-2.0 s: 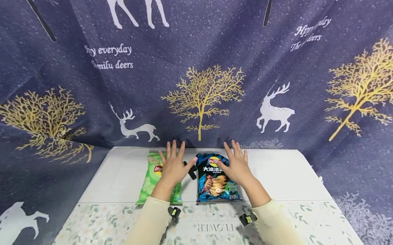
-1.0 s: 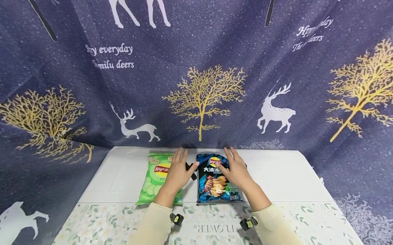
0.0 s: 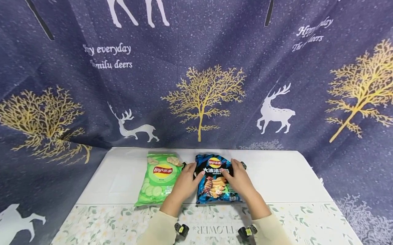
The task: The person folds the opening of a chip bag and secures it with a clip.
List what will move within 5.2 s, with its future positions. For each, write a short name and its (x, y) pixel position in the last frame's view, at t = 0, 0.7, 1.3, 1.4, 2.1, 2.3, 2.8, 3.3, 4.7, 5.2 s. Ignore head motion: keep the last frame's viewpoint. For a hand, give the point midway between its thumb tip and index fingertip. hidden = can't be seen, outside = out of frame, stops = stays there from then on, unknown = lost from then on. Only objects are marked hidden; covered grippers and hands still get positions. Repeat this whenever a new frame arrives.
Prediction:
blue and black chip bag: (216, 178) (216, 178) (216, 178) (216, 178) (216, 178) (216, 177) (216, 176) (216, 174) (216, 170) (215, 171)
right hand: (227, 164) (232, 167) (232, 170) (232, 170) (233, 169) (233, 168) (234, 167) (234, 165) (236, 162) (236, 161)

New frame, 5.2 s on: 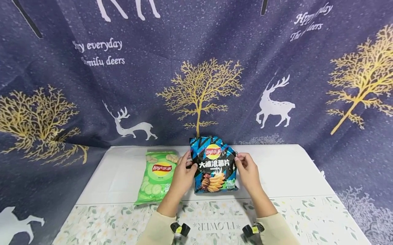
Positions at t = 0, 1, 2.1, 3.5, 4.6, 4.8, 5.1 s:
left hand: (192, 156) (193, 146) (206, 141) (207, 142) (208, 145) stops

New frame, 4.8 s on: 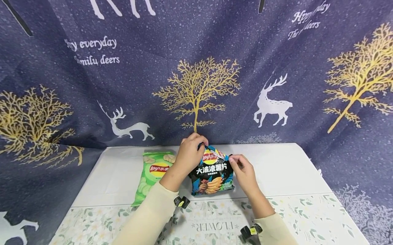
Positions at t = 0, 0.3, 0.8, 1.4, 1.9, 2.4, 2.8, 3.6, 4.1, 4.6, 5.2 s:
right hand: (229, 159) (229, 159) (229, 160) (229, 160) (232, 158) (236, 156) (239, 157) (242, 160) stops

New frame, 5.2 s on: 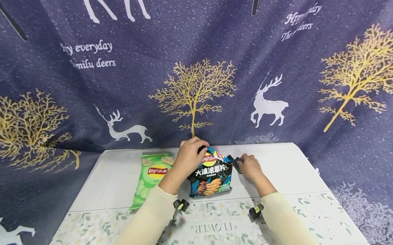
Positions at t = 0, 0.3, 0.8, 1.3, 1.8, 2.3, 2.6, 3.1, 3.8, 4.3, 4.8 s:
black bag clip: (235, 163) (236, 165) (237, 165) (238, 165) (239, 164) (239, 164) (240, 161) (239, 156) (233, 154) (230, 153) (228, 153)
right hand: (240, 162) (240, 163) (242, 163) (242, 163) (243, 162) (242, 160) (243, 156) (241, 155) (236, 153) (235, 150) (233, 151)

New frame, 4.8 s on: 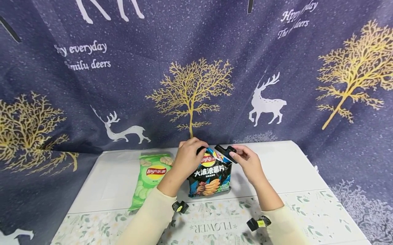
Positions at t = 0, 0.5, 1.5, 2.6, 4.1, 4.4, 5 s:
left hand: (207, 149) (208, 149) (208, 148) (207, 148) (204, 144) (199, 141) (190, 145)

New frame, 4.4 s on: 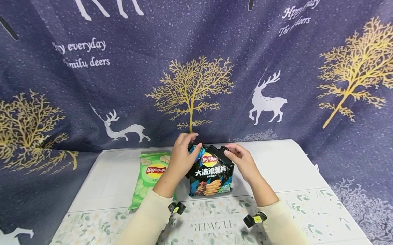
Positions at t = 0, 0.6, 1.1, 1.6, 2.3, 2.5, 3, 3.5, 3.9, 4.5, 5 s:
blue and black chip bag: (210, 172) (210, 173) (211, 173) (211, 173) (211, 173) (211, 173) (212, 171) (215, 169) (218, 166) stops
black bag clip: (220, 154) (222, 155) (223, 156) (223, 156) (224, 156) (223, 156) (224, 153) (227, 151) (230, 148) stops
left hand: (199, 140) (190, 143) (191, 156) (193, 160) (194, 162) (194, 162) (194, 162) (196, 163) (198, 166) (202, 171) (202, 172)
right hand: (225, 150) (226, 151) (227, 154) (227, 161) (226, 168) (226, 169) (226, 165) (229, 163) (231, 160) (232, 158) (235, 157)

